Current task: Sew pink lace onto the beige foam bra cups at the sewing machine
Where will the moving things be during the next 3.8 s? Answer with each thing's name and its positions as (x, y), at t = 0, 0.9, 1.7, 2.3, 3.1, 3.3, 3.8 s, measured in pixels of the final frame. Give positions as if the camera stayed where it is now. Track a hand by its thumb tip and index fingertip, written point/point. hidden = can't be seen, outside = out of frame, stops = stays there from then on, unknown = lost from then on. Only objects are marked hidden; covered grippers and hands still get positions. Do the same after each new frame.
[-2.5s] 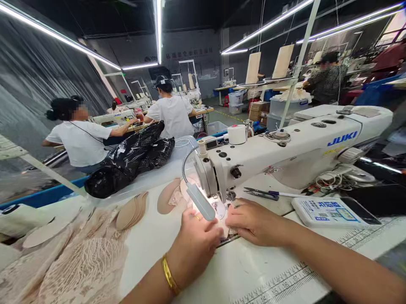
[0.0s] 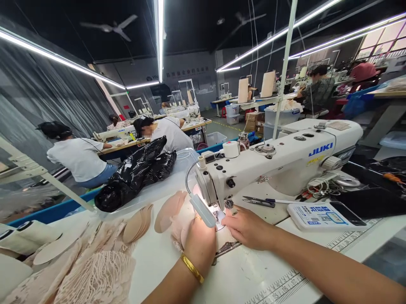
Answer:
pink lace piece: (101, 277) (101, 277) (101, 277) (101, 277) (127, 281) (223, 235) (166, 285)
black thread snips: (260, 202) (260, 202) (260, 202) (260, 202) (260, 202) (260, 202) (252, 205)

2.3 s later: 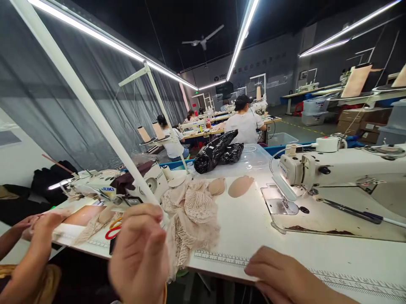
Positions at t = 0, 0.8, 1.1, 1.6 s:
pink lace piece: (200, 205) (216, 206) (291, 214) (241, 220)
black thread snips: (352, 211) (352, 211) (352, 211) (336, 204)

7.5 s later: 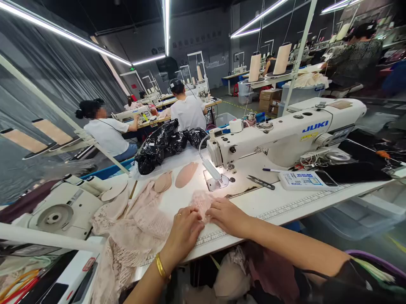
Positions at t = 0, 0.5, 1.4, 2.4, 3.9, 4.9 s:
pink lace piece: (202, 205) (211, 225) (205, 216) (210, 220) (212, 195) (216, 194)
beige foam cup pad: (187, 174) (187, 174) (186, 174) (211, 210) (216, 191) (217, 189)
left hand: (201, 225)/(201, 222) (207, 208)/(204, 222) (190, 178)/(186, 175) (209, 208)/(207, 205) (217, 191)/(222, 192) (214, 183)/(222, 184)
right hand: (211, 221)/(206, 219) (216, 213)/(214, 216) (217, 190)/(222, 195) (220, 194)/(221, 197) (230, 188)/(228, 192) (231, 187)/(227, 189)

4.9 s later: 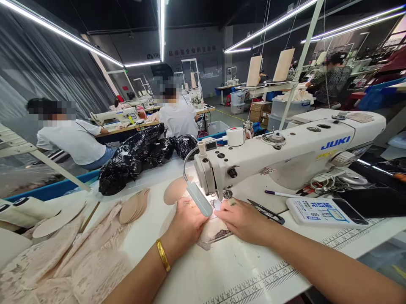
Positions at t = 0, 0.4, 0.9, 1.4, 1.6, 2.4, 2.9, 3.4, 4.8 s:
pink lace piece: (206, 228) (207, 226) (187, 213) (195, 270) (189, 287) outside outside outside (235, 246)
beige foam cup pad: (208, 225) (208, 225) (187, 213) (202, 267) (199, 287) outside outside outside (226, 237)
left hand: (204, 214)/(215, 215) (202, 211)/(211, 213) (187, 215)/(197, 219) (189, 262)/(203, 253) outside outside/(206, 274) (205, 285)/(209, 261) outside (214, 254)/(222, 260)

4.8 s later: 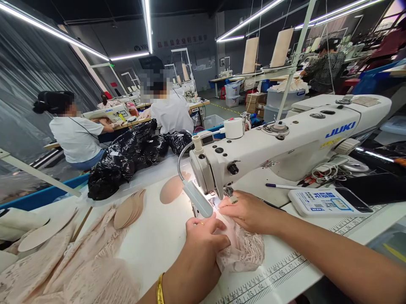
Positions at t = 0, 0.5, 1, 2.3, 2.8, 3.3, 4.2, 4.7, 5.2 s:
pink lace piece: (238, 245) (225, 232) (219, 227) (211, 222) (214, 221) (212, 217) (210, 219) (208, 219) (205, 221)
beige foam cup pad: (228, 236) (219, 227) (216, 223) (213, 225) (211, 230) (212, 223) (212, 223) (210, 223) (208, 225)
left hand: (217, 255)/(225, 261) (203, 235)/(209, 242) (194, 236)/(202, 238) (215, 263)/(213, 233) (199, 232)/(212, 235) (196, 228)/(206, 230) (202, 228)/(212, 226) (203, 226)/(211, 227) unknown

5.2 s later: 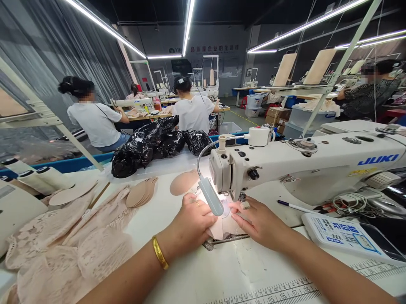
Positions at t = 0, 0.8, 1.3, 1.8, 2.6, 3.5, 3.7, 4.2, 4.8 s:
pink lace piece: (214, 217) (199, 199) (192, 190) stops
beige foam cup pad: (217, 221) (201, 201) (194, 192) stops
pink lace piece: (105, 253) (105, 253) (105, 253) (96, 286) outside (193, 294) outside outside (178, 242)
beige foam cup pad: (141, 193) (141, 193) (141, 193) (141, 193) (141, 193) (144, 194) (156, 212) (191, 282) (185, 231)
right hand: (235, 214)/(232, 217) (232, 220)/(233, 229) (234, 214)/(230, 217) (226, 236)/(230, 239) (196, 284)/(203, 283) (205, 226)/(209, 237) (210, 223)/(207, 233) (199, 293)/(203, 295) (210, 244)/(200, 254)

